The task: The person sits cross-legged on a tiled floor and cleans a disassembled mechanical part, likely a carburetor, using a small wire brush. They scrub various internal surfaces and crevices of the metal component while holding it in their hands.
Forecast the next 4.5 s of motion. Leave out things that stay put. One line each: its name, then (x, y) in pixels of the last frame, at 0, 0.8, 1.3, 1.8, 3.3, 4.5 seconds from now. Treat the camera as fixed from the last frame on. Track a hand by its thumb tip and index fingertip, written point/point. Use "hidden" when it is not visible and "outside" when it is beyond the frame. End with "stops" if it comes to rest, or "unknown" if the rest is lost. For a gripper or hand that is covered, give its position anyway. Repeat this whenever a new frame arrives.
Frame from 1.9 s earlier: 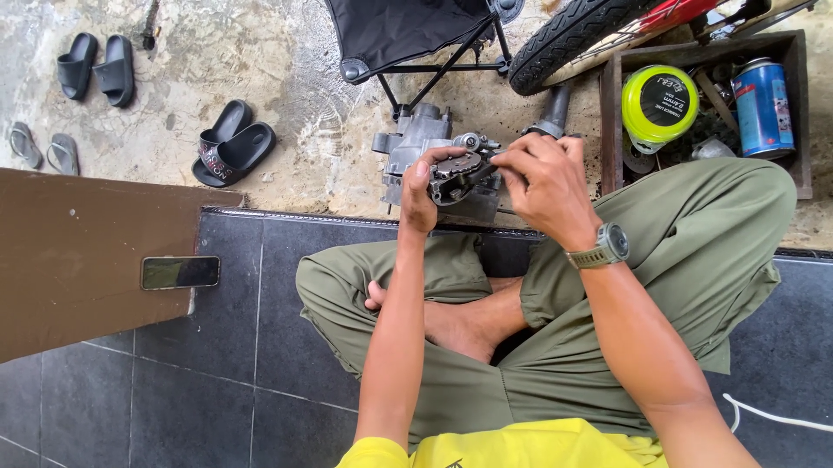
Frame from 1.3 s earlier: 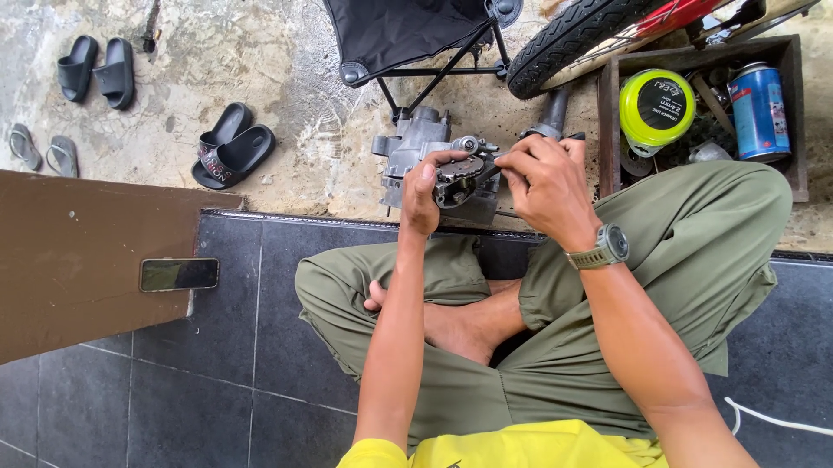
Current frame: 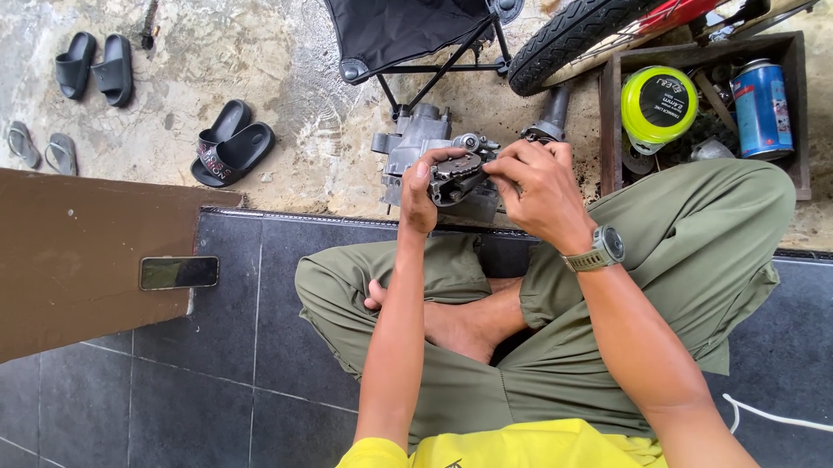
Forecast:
grey metal mechanical part: (456, 173) (456, 174) (458, 174) (457, 175) (452, 178) (437, 180)
left hand: (422, 161)/(461, 147) (421, 163)/(462, 146) (423, 162)/(462, 147) (421, 164)/(462, 149) (415, 164)/(454, 147) (390, 170)/(441, 149)
right hand: (491, 173)/(486, 175) (492, 170)/(487, 171) (501, 168)/(498, 166) (496, 173)/(492, 171) (499, 177)/(494, 172) (478, 188)/(471, 183)

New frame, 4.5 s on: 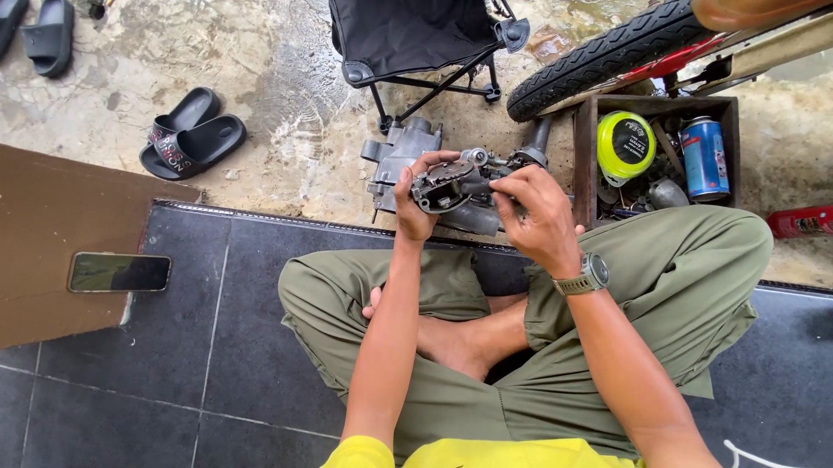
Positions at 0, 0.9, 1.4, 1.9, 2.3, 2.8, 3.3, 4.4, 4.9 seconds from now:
grey metal mechanical part: (446, 182) (450, 181) (454, 181) (454, 181) (454, 181) (455, 181) (455, 179) (461, 177) (465, 179)
thin flat metal hand tool: (482, 187) (488, 187) (491, 187) (492, 187) (490, 191) (487, 195) (494, 191) stops
left hand: (402, 167)/(452, 152) (408, 168)/(460, 149) (410, 168)/(455, 154) (411, 168)/(458, 152) (411, 169)/(457, 152) (410, 167)/(456, 152) (409, 165)/(457, 148) (418, 165)/(468, 151) (423, 164)/(467, 151)
right hand: (494, 191)/(489, 186) (501, 191)/(495, 185) (502, 194)/(498, 189) (503, 193)/(499, 190) (499, 197)/(497, 192) (497, 201)/(496, 198) (505, 197)/(501, 194) (509, 194)/(508, 188) (511, 192)/(508, 187)

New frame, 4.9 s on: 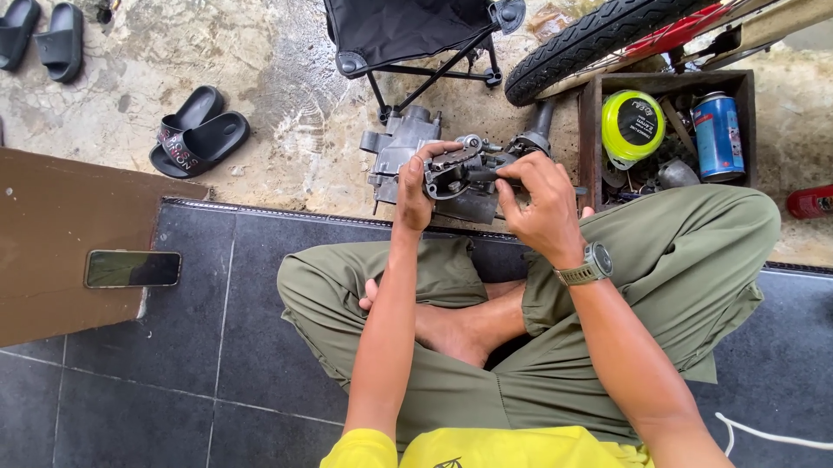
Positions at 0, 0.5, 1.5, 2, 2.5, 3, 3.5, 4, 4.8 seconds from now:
left hand: (410, 155)/(455, 141) (407, 154)/(455, 141) (407, 151)/(459, 143) (415, 158)/(466, 148) (431, 157)/(471, 147) (430, 157)/(471, 147) (432, 156)/(475, 151) (431, 155)/(474, 151) (422, 151)/(470, 147)

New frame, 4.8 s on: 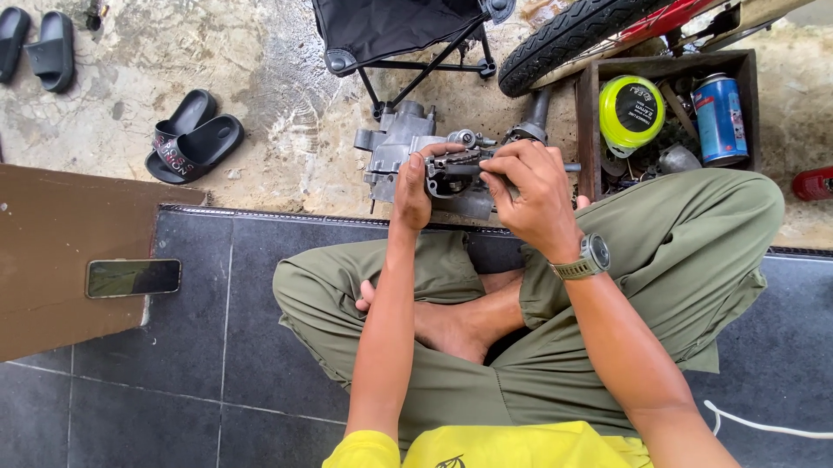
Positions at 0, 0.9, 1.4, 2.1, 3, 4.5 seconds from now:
thin flat metal hand tool: (474, 169) (470, 170) (444, 197) (441, 188) (441, 187) (448, 180)
left hand: (411, 151)/(461, 144) (416, 153)/(457, 136) (413, 152)/(455, 128) stops
right hand: (482, 171)/(484, 169) (483, 174)/(478, 170) (456, 207)/(453, 195) (448, 202)/(446, 199) (447, 206)/(445, 200) (452, 193)/(448, 195)

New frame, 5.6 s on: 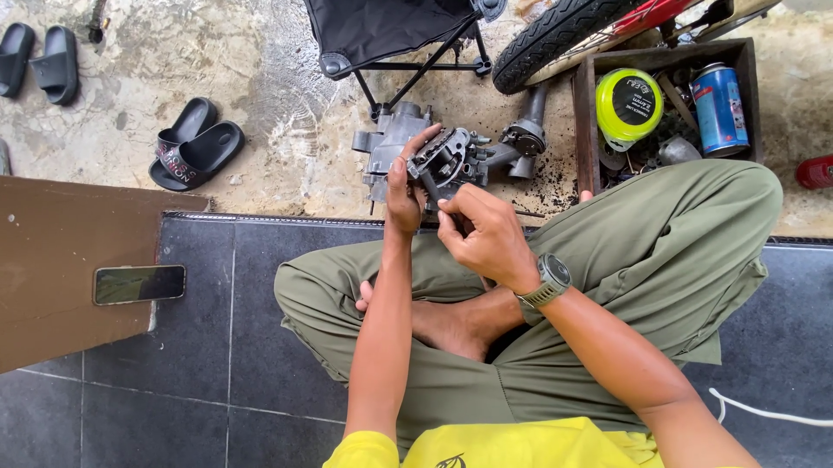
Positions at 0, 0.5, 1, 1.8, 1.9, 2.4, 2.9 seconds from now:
thin flat metal hand tool: (435, 194) (440, 196) (452, 190) (448, 195) (459, 188) stops
left hand: (393, 161)/(435, 125) (380, 162)/(428, 127) stops
right hand: (441, 210)/(442, 212) (455, 213)/(456, 218) (472, 193)/(461, 194) (469, 196)/(457, 195) (478, 190)/(470, 186) stops

